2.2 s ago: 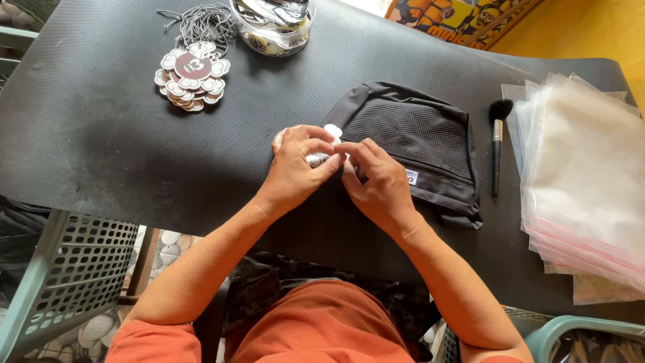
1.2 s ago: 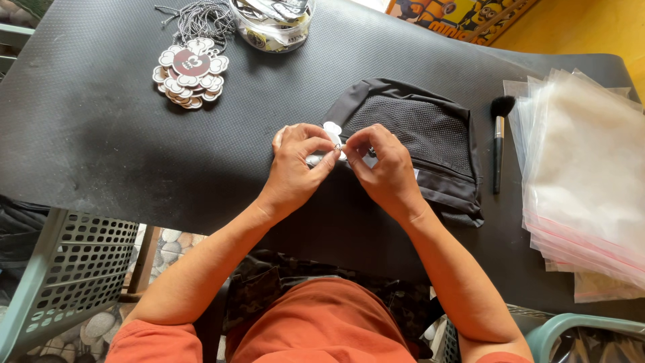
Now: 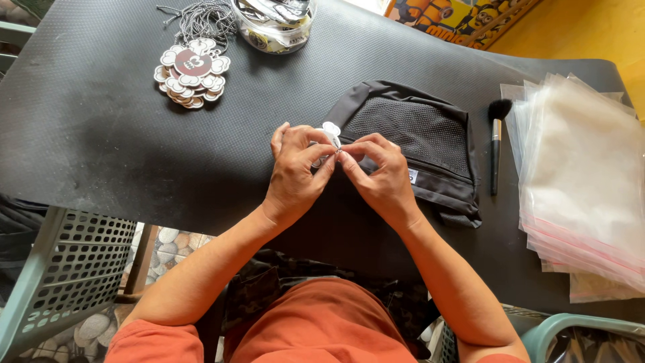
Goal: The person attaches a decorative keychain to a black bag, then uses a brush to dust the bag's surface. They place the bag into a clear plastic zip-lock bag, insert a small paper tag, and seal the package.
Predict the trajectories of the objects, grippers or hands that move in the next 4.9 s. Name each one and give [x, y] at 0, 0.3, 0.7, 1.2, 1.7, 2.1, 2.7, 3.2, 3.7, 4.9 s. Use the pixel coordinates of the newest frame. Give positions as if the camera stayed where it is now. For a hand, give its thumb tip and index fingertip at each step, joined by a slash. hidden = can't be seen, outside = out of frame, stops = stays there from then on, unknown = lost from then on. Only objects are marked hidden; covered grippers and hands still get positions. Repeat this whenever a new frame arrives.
brown and white skull-and-crossbones hang tag: [329, 140] [326, 139] [328, 140] [327, 140] [330, 142] [330, 142] [329, 142] [330, 142] [327, 145] [331, 155]
right hand: [339, 155]/[340, 149] [339, 151]/[339, 149] [342, 148]/[342, 148] [341, 148]/[343, 149] [339, 147]/[346, 146] [340, 149]/[343, 150] [339, 149]/[341, 147] [342, 150]/[344, 148] [344, 151]/[347, 150] [350, 153]/[354, 150]

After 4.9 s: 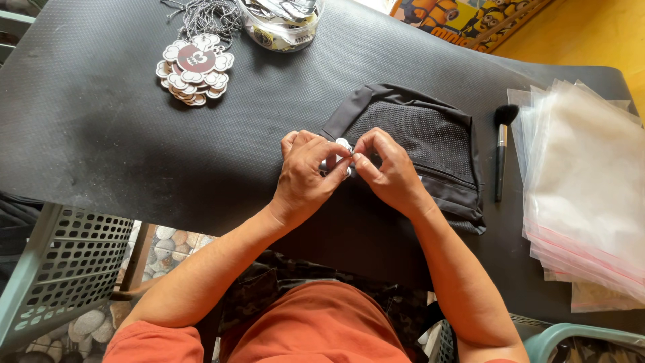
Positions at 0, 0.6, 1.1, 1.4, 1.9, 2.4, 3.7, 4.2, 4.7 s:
black fabric bag with mesh pocket: [410, 152] [410, 152] [410, 152] [410, 152] [410, 152] [410, 152] [400, 150] [395, 148] [393, 148]
brown and white skull-and-crossbones hang tag: [334, 157] [331, 159] [330, 161] [330, 162] [331, 162] [329, 158] [357, 152] stops
black makeup brush with silver ferrule: [501, 150] [501, 150] [501, 150] [501, 150] [501, 150] [501, 150] [502, 146] [462, 132] [432, 138]
left hand: [352, 161]/[348, 157] [353, 160]/[349, 158] [351, 159]/[350, 156] [350, 157]/[350, 152] [350, 158]/[349, 154] [350, 163]/[345, 158] [365, 116]/[348, 102] [356, 100]/[345, 101] [353, 97]/[347, 100]
right hand: [353, 155]/[357, 152] [355, 155]/[357, 153] [355, 154]/[358, 153] [354, 154]/[357, 153] [355, 155]/[357, 154] [343, 168]/[346, 138] [486, 165]/[502, 156] [462, 158]/[464, 137] [427, 146]/[419, 137]

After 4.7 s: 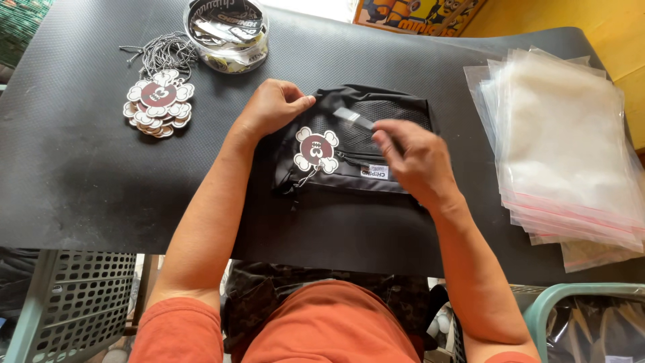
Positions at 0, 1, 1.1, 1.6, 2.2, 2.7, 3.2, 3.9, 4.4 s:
black makeup brush with silver ferrule: [373, 126] [400, 123] [394, 126] [436, 134] [385, 134] [405, 123] [370, 123] [405, 115] [468, 159]
left hand: [311, 101]/[307, 105] [338, 111]/[339, 84] [343, 100]/[344, 90] [343, 79]/[332, 86] [343, 83]/[334, 86] [324, 116]/[301, 109] [310, 110]/[302, 112] [314, 113]/[304, 113] [313, 112]/[306, 105]
right hand: [380, 134]/[372, 128] [396, 137]/[400, 124] [383, 143]/[388, 127] [428, 143]/[436, 131] [385, 155]/[382, 135] [421, 135]/[416, 125] [381, 132]/[372, 121] [421, 122]/[413, 119] [485, 156]/[479, 161]

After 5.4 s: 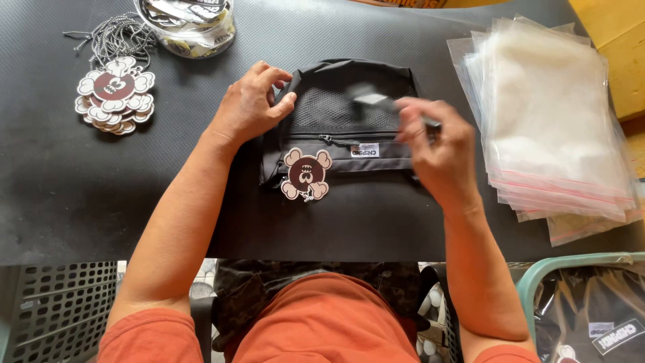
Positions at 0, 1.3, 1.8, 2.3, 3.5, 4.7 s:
black fabric bag with mesh pocket: [352, 122] [352, 122] [353, 121] [357, 122] [378, 109] [331, 110]
brown and white skull-and-crossbones hang tag: [306, 173] [306, 170] [290, 134] [298, 135] [293, 135] hidden
black makeup brush with silver ferrule: [398, 108] [443, 136] [413, 154] [386, 171] [500, 99] [387, 56]
left hand: [293, 97]/[290, 83] [329, 162]/[316, 158] [301, 119]/[284, 100] [319, 181]/[303, 148] [318, 186]/[306, 143] [288, 130]/[289, 131]
right hand: [409, 111]/[398, 105] [465, 147]/[459, 137] [428, 166]/[417, 172] [403, 169]/[390, 172] [480, 119]/[500, 117] [410, 54]/[396, 55]

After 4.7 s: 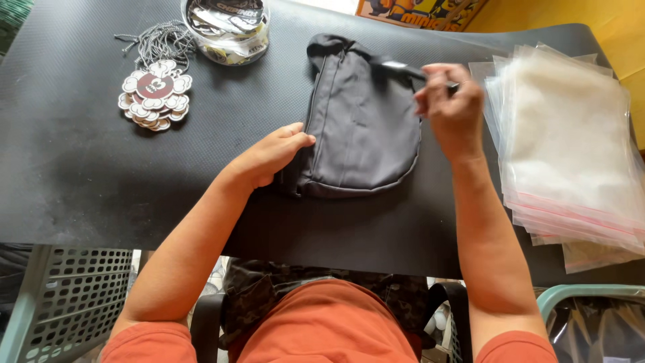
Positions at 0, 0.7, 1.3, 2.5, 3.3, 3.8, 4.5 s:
black fabric bag with mesh pocket: [355, 121] [354, 120] [355, 120] [353, 119] [359, 119] [464, 115] [359, 149]
brown and white skull-and-crossbones hang tag: hidden hidden hidden hidden hidden [374, 107] [344, 83]
black makeup brush with silver ferrule: [414, 74] [392, 101] [437, 142] [366, 131] [464, 91] [509, 61] [448, 104]
left hand: [312, 138]/[312, 138] [309, 139]/[306, 135] [310, 139]/[299, 124] [306, 130]/[309, 135] [329, 144]/[327, 126] [365, 119]/[377, 117] [291, 89]/[321, 54]
right hand: [436, 73]/[423, 73] [403, 96]/[394, 103] [469, 129]/[447, 144] [406, 116]/[384, 119] [449, 110]/[447, 120] [494, 94]/[471, 112] [434, 129]/[448, 142]

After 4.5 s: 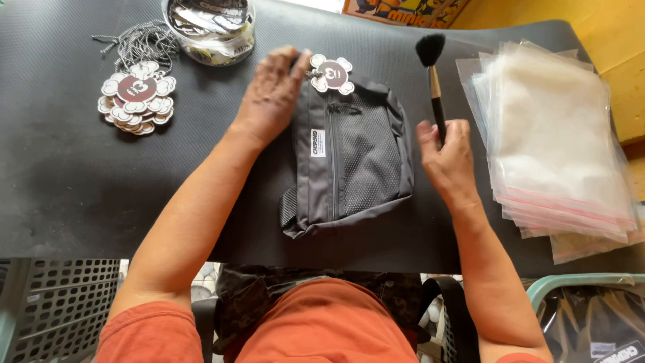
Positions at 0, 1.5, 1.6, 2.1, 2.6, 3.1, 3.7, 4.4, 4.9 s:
black makeup brush with silver ferrule: [436, 101] [399, 154] [404, 98] [432, 158] [417, 73] [403, 69] [393, 134] [438, 110] [361, 67]
left hand: [279, 89]/[308, 52] [304, 103]/[303, 73] [305, 104]/[305, 73] [306, 107]/[311, 75] [305, 107]/[307, 72] stops
right hand: [424, 126]/[437, 139] [430, 110]/[420, 127] [429, 95]/[423, 94] [457, 104]/[445, 133] [435, 72]/[430, 69] [422, 54]/[415, 63] [411, 120]/[402, 132] [462, 103]/[456, 108] [370, 66]/[367, 63]

